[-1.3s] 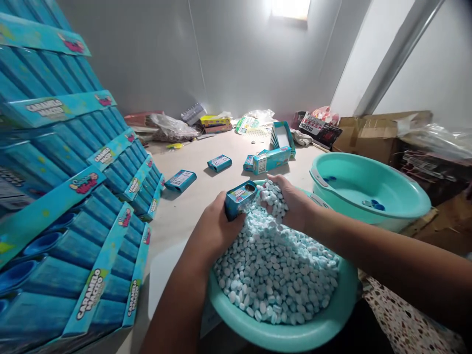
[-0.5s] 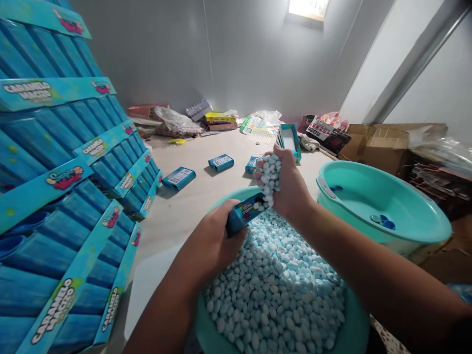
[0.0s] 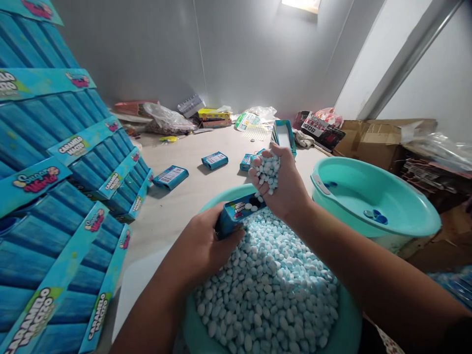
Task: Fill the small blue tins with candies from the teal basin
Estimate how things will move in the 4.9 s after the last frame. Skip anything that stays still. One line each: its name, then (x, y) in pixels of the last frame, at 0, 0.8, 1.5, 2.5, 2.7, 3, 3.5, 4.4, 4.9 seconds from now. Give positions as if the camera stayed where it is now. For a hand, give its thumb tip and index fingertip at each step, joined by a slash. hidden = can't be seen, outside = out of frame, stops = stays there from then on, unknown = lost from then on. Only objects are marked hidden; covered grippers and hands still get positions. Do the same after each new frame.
small blue candy tin: (238, 214) (237, 213) (241, 213) (241, 212) (241, 213) (238, 211) (233, 212) (234, 211) (218, 196)
left hand: (243, 227)/(240, 218) (242, 226)/(238, 212) (242, 228)/(238, 211) (243, 228)/(238, 213) (242, 226)/(237, 215) (239, 226)/(234, 216) (239, 225)/(234, 215) (238, 225)/(235, 214) (229, 209)/(217, 205)
right hand: (271, 140)/(265, 155) (272, 149)/(267, 162) (272, 145)/(268, 167) (275, 138)/(247, 172) (264, 144)/(235, 173) (243, 161)/(223, 186) (239, 194)/(239, 194) (249, 196)/(245, 195) (250, 212)/(249, 206)

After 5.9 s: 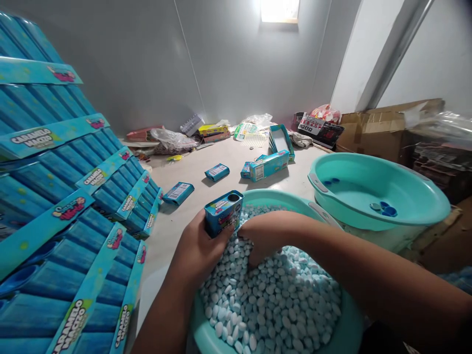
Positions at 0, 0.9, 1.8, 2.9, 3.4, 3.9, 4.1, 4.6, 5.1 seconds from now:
small blue candy tin: (223, 211) (239, 219) (237, 223) (240, 223) (239, 224) (238, 223) stops
handful of pale blue candies: hidden (254, 181) (252, 195) (252, 189) (246, 193) hidden hidden hidden hidden
left hand: (235, 222)/(224, 214) (242, 233)/(240, 221) (244, 235)/(240, 224) (245, 237)/(241, 225) (245, 237)/(241, 229) (243, 236)/(239, 225) (242, 234)/(236, 228) (241, 234)/(237, 224) (242, 234)/(238, 223)
right hand: (253, 270)/(246, 253) (237, 168)/(246, 171) (240, 173)/(247, 176) (260, 149)/(248, 177) (254, 154)/(250, 190) (253, 156)/(255, 192) (234, 189)/(243, 202) (260, 206)/(256, 209) (254, 209)/(259, 211)

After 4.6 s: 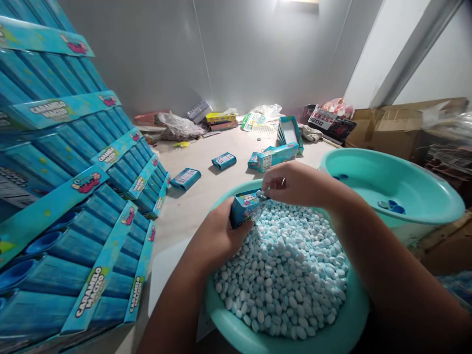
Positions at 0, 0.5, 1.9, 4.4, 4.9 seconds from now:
small blue candy tin: (247, 207) (247, 206) (235, 195) hidden (155, 271)
left hand: (251, 220)/(246, 210) (251, 219)/(247, 209) (246, 208)/(236, 197) unknown
right hand: (271, 194)/(266, 196) (266, 196)/(269, 199) (259, 179)/(263, 190) unknown

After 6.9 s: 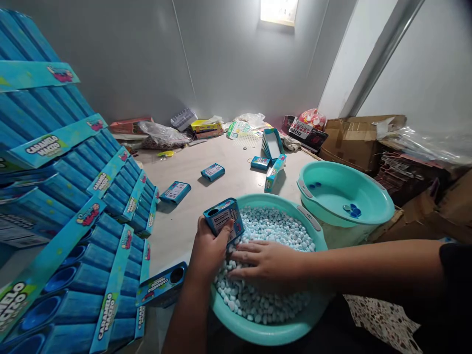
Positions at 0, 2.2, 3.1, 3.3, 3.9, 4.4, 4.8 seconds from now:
small blue candy tin: (224, 220) (239, 215) (248, 230) stops
handful of pale blue candies: hidden (267, 234) (258, 207) (260, 206) (259, 211) stops
left hand: (230, 219)/(218, 218) (247, 221)/(235, 209) (260, 235)/(257, 220) (261, 234)/(257, 219) (260, 235)/(257, 218) (263, 233)/(254, 216) (262, 231)/(255, 212)
right hand: (249, 283)/(230, 275) (255, 220)/(250, 229) (261, 182)/(254, 186) (263, 181)/(256, 185) (261, 186)/(255, 192) (265, 178)/(263, 195) (269, 174)/(264, 194)

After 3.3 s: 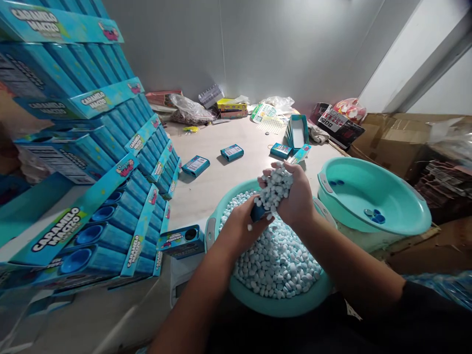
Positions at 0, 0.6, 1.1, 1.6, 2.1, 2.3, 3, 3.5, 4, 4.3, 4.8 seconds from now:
small blue candy tin: (258, 209) (259, 210) (257, 209) (258, 210) (260, 212) (260, 211) (264, 206) (258, 207) (256, 207) (262, 204) (255, 198)
left hand: (271, 216)/(269, 201) (270, 216)/(270, 200) (274, 214)/(268, 197) (274, 213)/(269, 194) (273, 216)/(267, 197) (277, 218)/(269, 195) (274, 213)/(270, 195) (272, 210)/(268, 194) (271, 210)/(262, 188) (272, 211)/(259, 197) (262, 204)/(245, 188)
right hand: (284, 163)/(276, 166) (281, 167)/(274, 172) (287, 159)/(281, 176) (293, 155)/(283, 175) (290, 156)/(278, 176) (285, 157)/(274, 176) (284, 166)/(265, 173) (268, 196)/(266, 207) (265, 194)/(264, 195) (277, 190)/(273, 194) (259, 263)/(265, 235)

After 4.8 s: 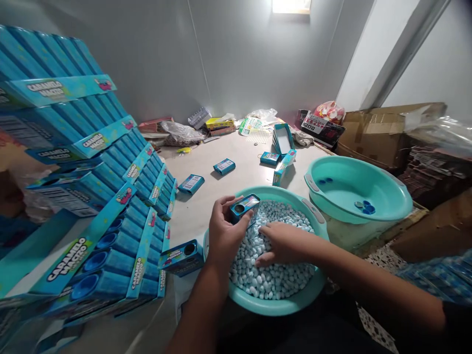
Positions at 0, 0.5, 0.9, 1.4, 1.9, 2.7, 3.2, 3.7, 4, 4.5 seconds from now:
small blue candy tin: (244, 206) (246, 208) (250, 218) (249, 218) (254, 213) (252, 218) (255, 214) (262, 210) (262, 201) (260, 203)
handful of pale blue candies: hidden (272, 207) (257, 200) (254, 203) hidden hidden hidden hidden hidden hidden
left hand: (251, 211)/(234, 199) (254, 213)/(237, 199) (265, 219)/(249, 198) (261, 220)/(251, 200) (262, 219)/(250, 198) (261, 219)/(250, 200) (261, 221)/(256, 206) (244, 220)/(238, 197) (119, 317)/(107, 338) (156, 343)/(148, 350)
right hand: (256, 267)/(261, 240) (256, 215)/(256, 216) (250, 176)/(248, 183) (247, 178)/(249, 185) (253, 184)/(250, 183) (257, 206)/(249, 212) (256, 206)/(253, 199) (255, 215)/(259, 203) (262, 205)/(267, 193) (263, 205)/(268, 194)

